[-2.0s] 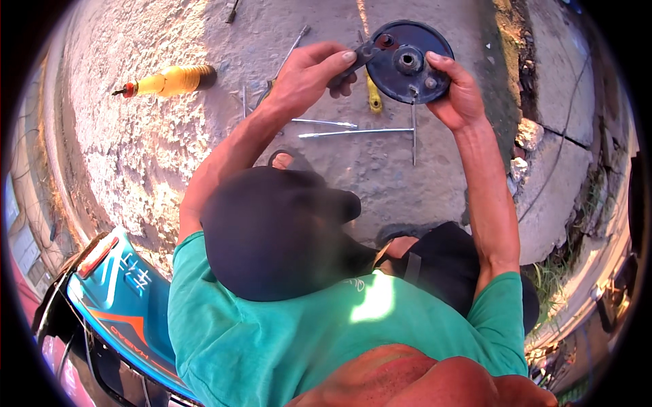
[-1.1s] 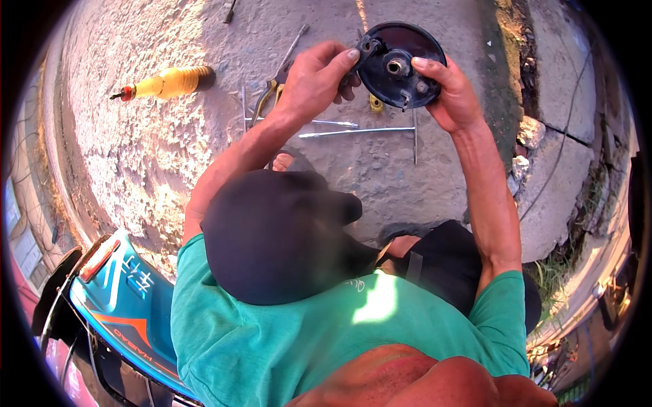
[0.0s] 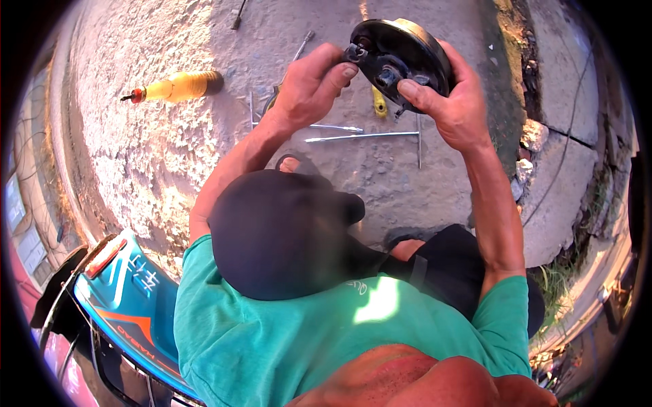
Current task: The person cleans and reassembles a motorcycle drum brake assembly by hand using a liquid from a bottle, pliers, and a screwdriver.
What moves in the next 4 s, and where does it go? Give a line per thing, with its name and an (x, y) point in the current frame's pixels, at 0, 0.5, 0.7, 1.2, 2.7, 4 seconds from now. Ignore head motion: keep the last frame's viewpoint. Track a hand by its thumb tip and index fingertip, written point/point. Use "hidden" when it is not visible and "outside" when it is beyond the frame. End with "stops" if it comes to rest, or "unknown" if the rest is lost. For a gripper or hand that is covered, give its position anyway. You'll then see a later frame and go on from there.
black round drum brake plate: (400, 64) (400, 68) (403, 68) (406, 74) (407, 88) (401, 86)
black metal brake lever arm: (351, 55) (356, 53) (356, 54) (361, 63) (370, 77) (371, 65)
left hand: (349, 65)/(346, 68) (350, 57)/(347, 80) (351, 60)/(345, 79) (362, 69)/(344, 85) (368, 80)/(342, 90) (367, 69)/(350, 75)
right hand: (400, 84)/(405, 44) (410, 82)/(406, 46) (412, 83)/(406, 48) (424, 77)/(407, 45) (432, 89)/(405, 62) (422, 82)/(398, 53)

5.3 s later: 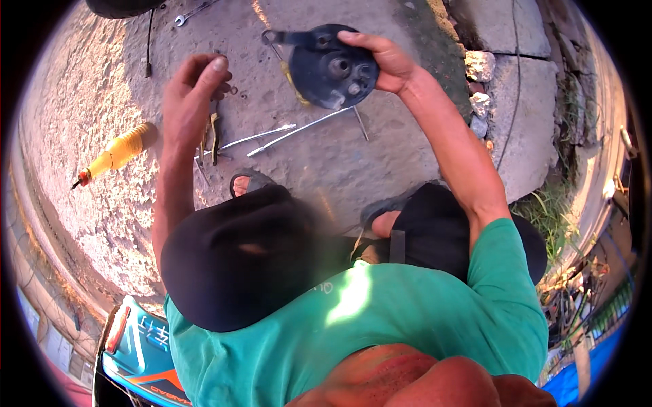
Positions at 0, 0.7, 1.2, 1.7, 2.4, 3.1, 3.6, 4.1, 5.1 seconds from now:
black round drum brake plate: (333, 67) (430, 45) (455, 61) (530, 83) (481, 79) (478, 76) (472, 68) (465, 67) (463, 68)
black metal brake lever arm: (294, 38) outside (501, 23) (547, 52) (486, 58) (482, 50) (476, 44) (467, 42) (467, 49)
yellow and black handled pliers: (211, 130) (211, 130) (211, 130) (211, 130) (211, 130) (203, 131) (194, 129) outside (507, 59)
left hand: (224, 64)/(227, 64) (244, 125)/(237, 121) (244, 126)/(239, 123) (247, 125)/(241, 123) (245, 137)/(239, 137) (206, 141)/(193, 140) (200, 148)/(193, 138) outside/(425, 0) (505, 71)/(488, 63)
right hand: (345, 33)/(320, 40) (444, 13)/(395, 13) (457, 16)/(416, 17) (556, 74)/(538, 59) (498, 78)/(486, 70) (485, 62)/(474, 63) (488, 68)/(476, 70) (490, 67)/(485, 73) (486, 64)/(481, 71)

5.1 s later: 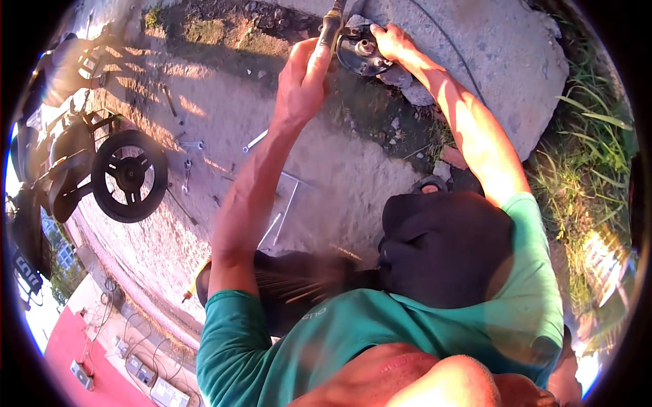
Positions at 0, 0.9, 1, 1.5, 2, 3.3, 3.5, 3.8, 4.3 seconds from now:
black round drum brake plate: (364, 50) (358, 60) (313, 77) (167, 212) (161, 205) (169, 221) (174, 214) (171, 210) (157, 220)
black metal brake lever arm: (346, 32) (324, 44) (270, 72) (141, 212) (157, 222) (150, 222) (155, 215) (160, 221) (156, 234)
yellow and black handled pliers: (329, 28) (333, 148) stops
left hand: (327, 51)/(328, 53) (254, 132)/(256, 122) (208, 132)/(203, 113) (97, 226)/(116, 208) (132, 226)/(145, 215) (120, 238)/(142, 228) (119, 228)/(143, 220) (123, 227)/(138, 209) (128, 231)/(135, 220)
right hand: (369, 24)/(385, 29) (346, 31)/(346, 42) (298, 43)/(301, 55) (139, 190)/(154, 186) (129, 187)/(137, 185) (161, 200)/(161, 194) (165, 188)/(166, 189) (160, 190)/(160, 184) (137, 215)/(134, 198)

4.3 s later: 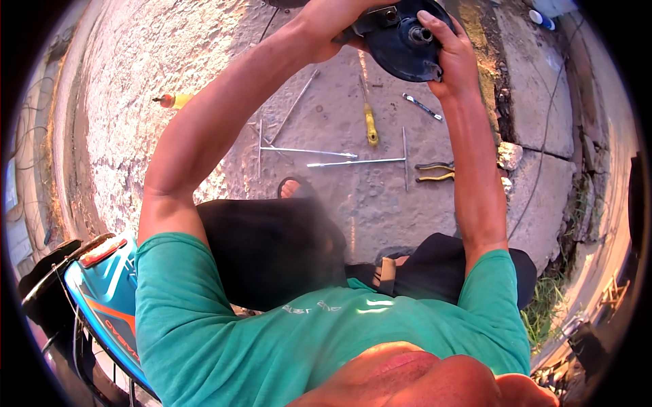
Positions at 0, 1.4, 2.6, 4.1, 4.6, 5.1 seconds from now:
black round drum brake plate: (410, 39) (406, 36) (393, 33) (450, 43) (424, 20) (431, 19)
black metal brake lever arm: (363, 26) (368, 20) hidden (491, 74) (472, 48) (490, 33)
left hand: outside outside/(395, 10) outside (436, 97)/outside (414, 52)/outside (438, 54)/outside
right hand: (422, 12)/outside (415, 16)/(420, 2) (414, 22)/(414, 13) (450, 23)/(428, 12) (493, 28)/(425, 1) (502, 60)/outside

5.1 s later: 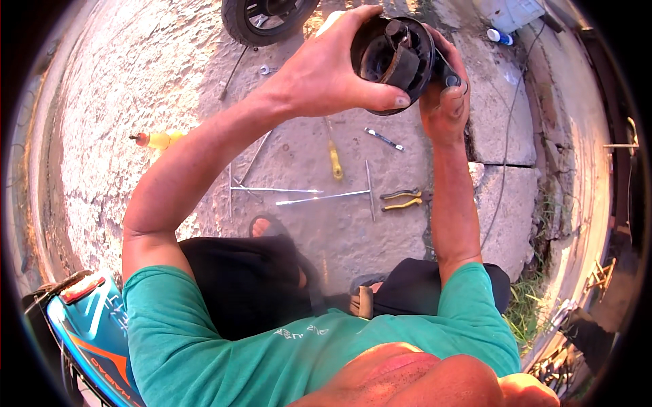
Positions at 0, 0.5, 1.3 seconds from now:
black round drum brake plate: (392, 63) (404, 70) (390, 47)
black metal brake lever arm: (446, 71) (455, 98) (457, 81)
left hand: (397, 98)/(374, 11) (385, 124)/(395, 7) (372, 86)/outside
right hand: (455, 99)/(423, 26) (444, 153)/(447, 36) (480, 110)/(430, 24)

